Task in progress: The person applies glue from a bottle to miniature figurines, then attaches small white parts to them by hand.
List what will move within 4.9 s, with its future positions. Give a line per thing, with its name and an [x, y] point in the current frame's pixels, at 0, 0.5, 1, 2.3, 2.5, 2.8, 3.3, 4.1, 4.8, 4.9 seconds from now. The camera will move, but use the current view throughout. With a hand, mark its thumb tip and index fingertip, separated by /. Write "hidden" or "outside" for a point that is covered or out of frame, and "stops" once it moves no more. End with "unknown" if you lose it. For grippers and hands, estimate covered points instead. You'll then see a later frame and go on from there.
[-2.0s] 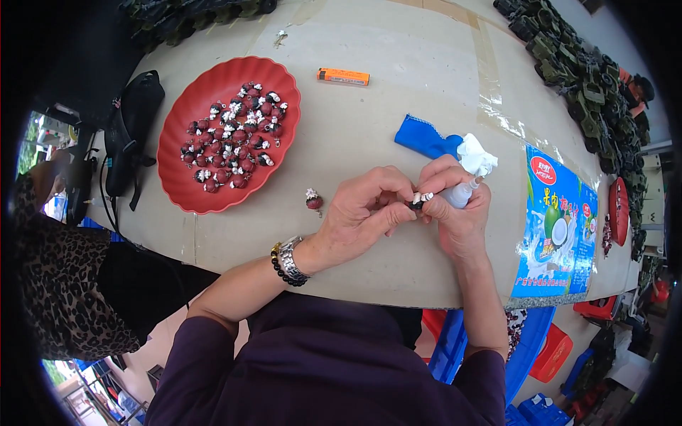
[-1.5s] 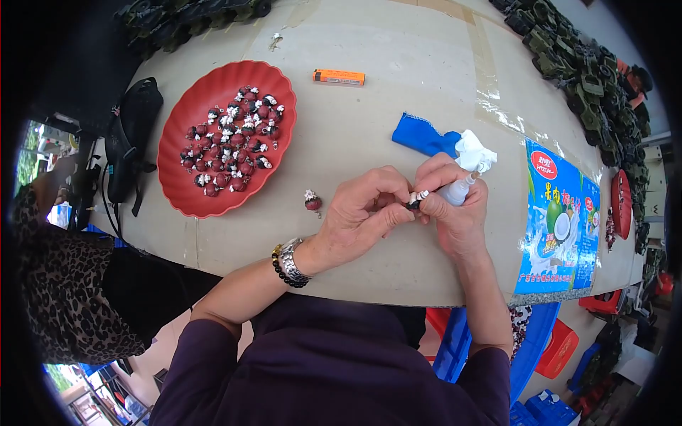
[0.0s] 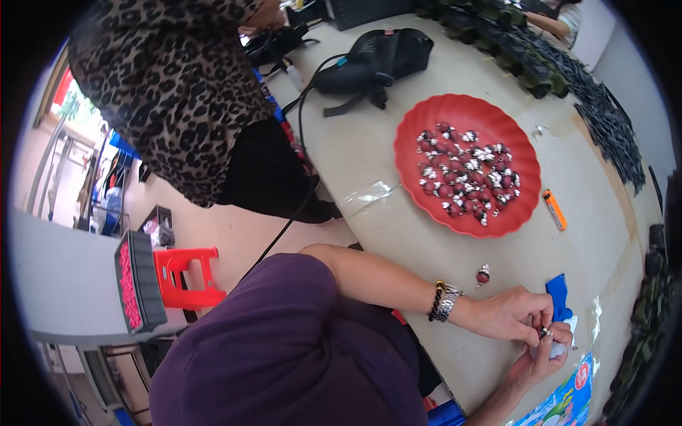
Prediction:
small white glue bottle: [555, 349] [557, 346] [548, 340] [544, 343] [545, 342] [545, 342] [544, 340] [544, 341] [544, 347] [544, 348]
red, black and white miniature figurine: [543, 333] [554, 321] [544, 318] [537, 314] [536, 314] stops
left hand: [535, 341]/[541, 325] [547, 317]/[547, 320] [541, 313]/[545, 315] [538, 314]/[532, 310] stops
right hand: [548, 336]/[550, 337] [545, 329]/[562, 319] [532, 324]/[549, 318] [529, 320]/[541, 323] [527, 321]/[540, 325] stops

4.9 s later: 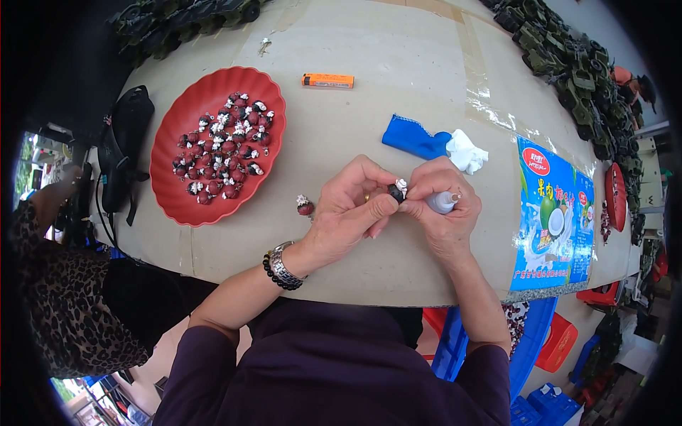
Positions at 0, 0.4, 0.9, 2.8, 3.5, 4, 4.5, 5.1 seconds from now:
small white glue bottle: [442, 202] [439, 194] [438, 183] [426, 184] [426, 184] [429, 184] [441, 180] [432, 185]
red, black and white miniature figurine: [397, 192] [393, 184] [378, 168] [366, 162] [368, 162] [368, 162] [396, 183] [399, 191]
left hand: [393, 199]/[391, 186] [390, 190]/[391, 182] [372, 169]/[387, 162] [369, 169]/[371, 153] unknown
right hand: [397, 203]/[414, 195] [394, 197]/[414, 185] [419, 191]/[430, 164] [407, 195]/[427, 176] [409, 195]/[429, 176] [412, 194]/[432, 174] [414, 184]/[422, 181] [407, 193]/[416, 191]

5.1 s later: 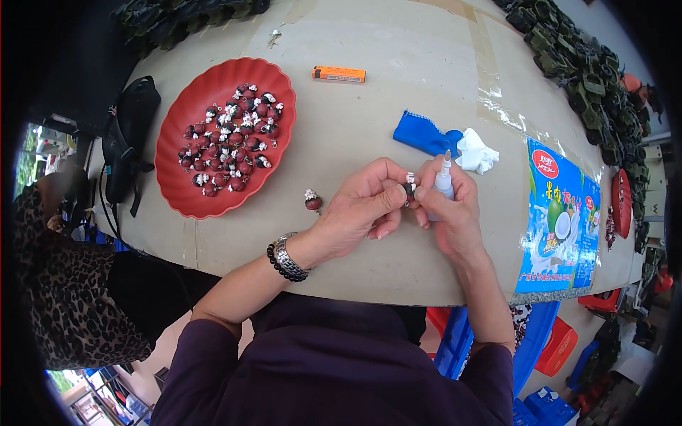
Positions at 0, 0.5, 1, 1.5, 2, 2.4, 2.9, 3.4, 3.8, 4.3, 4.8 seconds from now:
small white glue bottle: [443, 183] [443, 185] [440, 185] [439, 185] [456, 171] [461, 166] [460, 166] [460, 166] [457, 166] [462, 166] [448, 181]
red, black and white miniature figurine: [409, 189] [409, 189] [406, 188] [405, 188] [412, 192] [413, 195] [415, 198] [415, 197] [415, 196] [393, 166] [384, 154]
left hand: [404, 186]/[408, 186] [403, 185]/[406, 189] [402, 187]/[405, 187] [402, 189]/[403, 189] [406, 192]/[407, 192] [409, 199]/[404, 199] [410, 202]/[408, 201] unknown
right hand: [418, 190]/[427, 189] [416, 192]/[427, 189] [413, 191]/[424, 188] [412, 188]/[422, 187] [442, 179]/[449, 167] [452, 170]/[463, 155] [449, 170]/[460, 158] [448, 170]/[460, 158] [446, 169]/[458, 159] [449, 167]/[461, 159] [433, 191]/[447, 169]

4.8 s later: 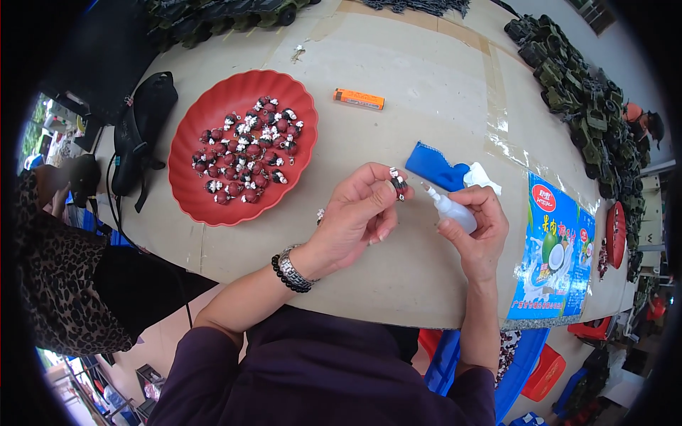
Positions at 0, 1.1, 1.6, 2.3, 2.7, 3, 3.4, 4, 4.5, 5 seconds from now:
red, black and white miniature figurine: [399, 183] [398, 183] [398, 183] [398, 182] [398, 183] [411, 197] [419, 212] stops
left hand: [391, 182]/[398, 182] [392, 184]/[398, 181] [391, 183]/[397, 180] [391, 183]/[397, 181] [392, 185]/[399, 181] [402, 194]/[411, 194] [412, 210]/[419, 213] stops
right hand: [439, 221]/[454, 201] [433, 223]/[448, 204] [432, 223]/[447, 204] [432, 224]/[447, 207] [436, 223]/[453, 200] [431, 214]/[445, 194] [428, 214]/[437, 212] [425, 215]/[434, 214] stops

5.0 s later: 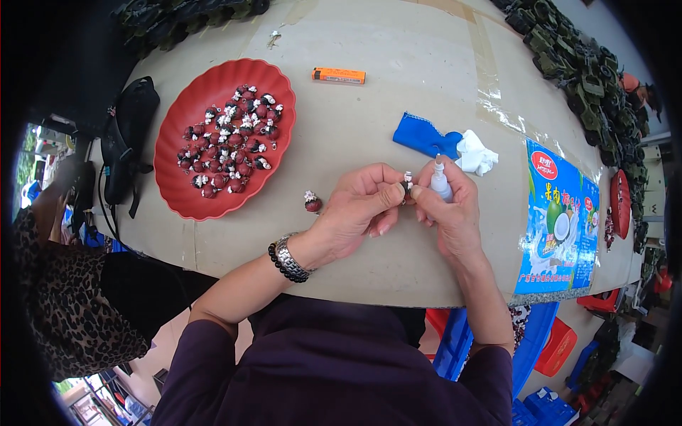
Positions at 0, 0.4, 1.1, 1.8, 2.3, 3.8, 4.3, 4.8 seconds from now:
small white glue bottle: [440, 184] [457, 189] [458, 172] [466, 183] [455, 183] [441, 197] stops
red, black and white miniature figurine: [407, 186] [399, 172] hidden hidden hidden hidden hidden hidden
red, black and white miniature figurine: [312, 202] [312, 202] hidden hidden hidden [407, 184] stops
left hand: [399, 185]/[406, 188] [390, 169]/[402, 166] [356, 202]/[349, 179] [374, 187]/[364, 186] [409, 188]/[421, 174] [397, 182]/[410, 176] [394, 184]/[411, 170] [393, 186]/[407, 167]
right hand: [413, 186]/[424, 187] [439, 183]/[446, 181] [441, 173]/[449, 165] [455, 162]/[461, 163] [427, 188]/[441, 169] [404, 201]/[414, 178] [406, 202]/[415, 176] [403, 202]/[408, 175]

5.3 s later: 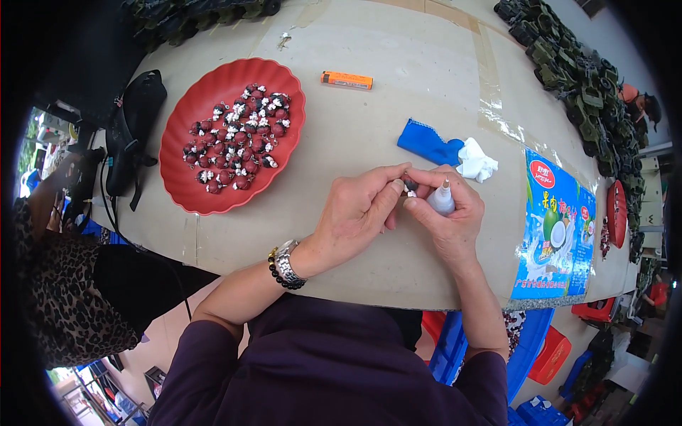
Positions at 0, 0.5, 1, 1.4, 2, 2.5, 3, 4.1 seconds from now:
small white glue bottle: [441, 199] [453, 192] [463, 197] [462, 197] [459, 194] [459, 198] [463, 201] [454, 192]
red, black and white miniature figurine: [409, 186] [410, 186] [416, 195] [419, 198] [417, 206] [416, 208] [418, 204] [396, 168]
left hand: [398, 184]/[409, 172] [400, 188]/[408, 174] [409, 202]/[407, 185] [409, 201]/[408, 190] [410, 211]/[403, 196] [411, 213]/[399, 200] [413, 208]/[405, 193] [388, 172]/[407, 159]
right hand: [410, 202]/[412, 175] [423, 192]/[419, 178] [423, 196]/[430, 191] [424, 196]/[430, 194] [427, 194]/[428, 196] [425, 196]/[426, 202] [425, 198]/[430, 201] [438, 199]/[451, 174]

